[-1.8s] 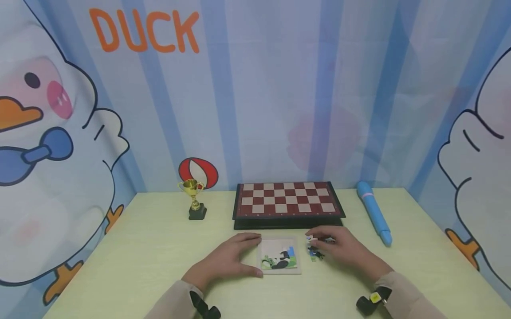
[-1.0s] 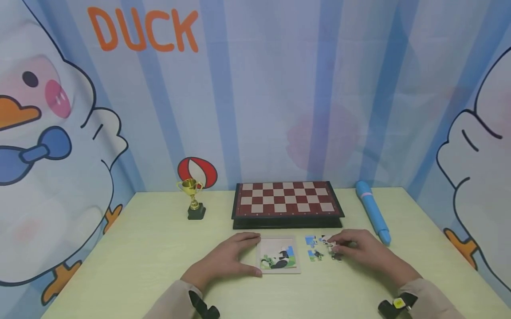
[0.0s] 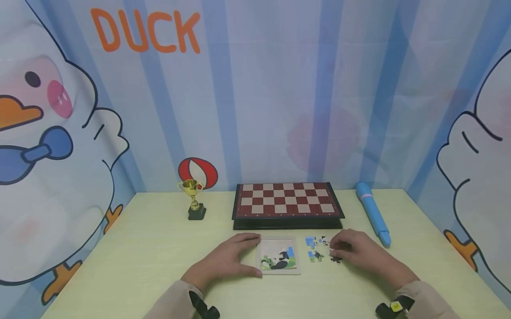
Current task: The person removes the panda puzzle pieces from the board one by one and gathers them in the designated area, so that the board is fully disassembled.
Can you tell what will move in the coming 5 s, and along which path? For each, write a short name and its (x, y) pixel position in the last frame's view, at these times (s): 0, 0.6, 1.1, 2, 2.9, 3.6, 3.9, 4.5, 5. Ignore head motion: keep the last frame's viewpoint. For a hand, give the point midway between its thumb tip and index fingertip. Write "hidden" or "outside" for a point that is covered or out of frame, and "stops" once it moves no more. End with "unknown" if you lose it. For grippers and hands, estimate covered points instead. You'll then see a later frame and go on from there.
blue and black puzzle piece: (287, 253) (287, 253) (287, 253) (287, 253) (286, 250) (289, 251) (288, 250) (307, 247) (351, 253)
right hand: (324, 242) (324, 241) (309, 239) (282, 246) (282, 245) (281, 246) (281, 246) (298, 238) (339, 245)

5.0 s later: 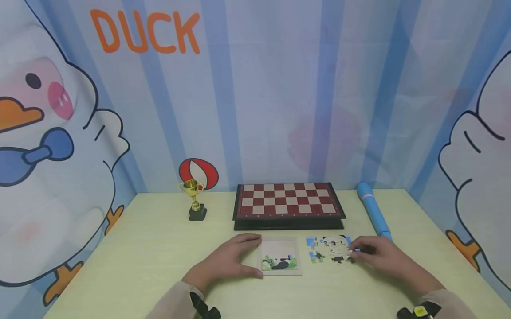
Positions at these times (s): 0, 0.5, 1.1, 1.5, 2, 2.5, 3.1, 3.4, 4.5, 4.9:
green bamboo corner puzzle piece: (268, 263) (268, 263) (268, 263) (268, 263) (268, 263) (267, 263) (266, 261) (266, 260) (297, 265) (316, 278)
right hand: (340, 245) (342, 246) (316, 244) (274, 250) (264, 254) (264, 254) (262, 250) (262, 249) (288, 253) (306, 265)

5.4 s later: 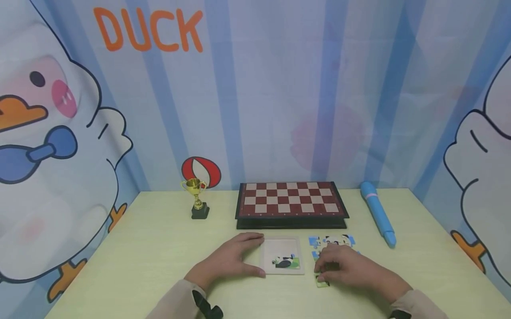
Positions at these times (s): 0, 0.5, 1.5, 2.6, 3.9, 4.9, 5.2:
panda body edge puzzle piece: (283, 263) (283, 263) (281, 263) (280, 264) (279, 262) (284, 261) (299, 258)
right hand: (311, 267) (313, 264) (279, 249) (275, 256) (274, 254) (279, 250) (292, 248)

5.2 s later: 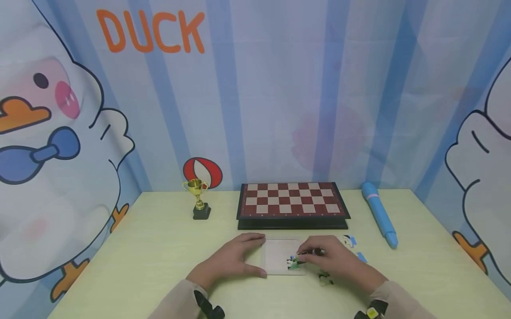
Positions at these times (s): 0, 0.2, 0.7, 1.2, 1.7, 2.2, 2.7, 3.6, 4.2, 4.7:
panda body edge puzzle piece: (300, 259) (314, 257) (346, 265) (346, 274) stops
green grass corner puzzle piece: (292, 264) (292, 264) (292, 264) (292, 264) (292, 264) (292, 264) (292, 264) (293, 262) (297, 262) (343, 259)
right hand: (294, 249) (306, 246) (337, 255) (337, 263) (336, 264) (334, 251) (303, 245) (288, 253) (291, 249) (335, 249)

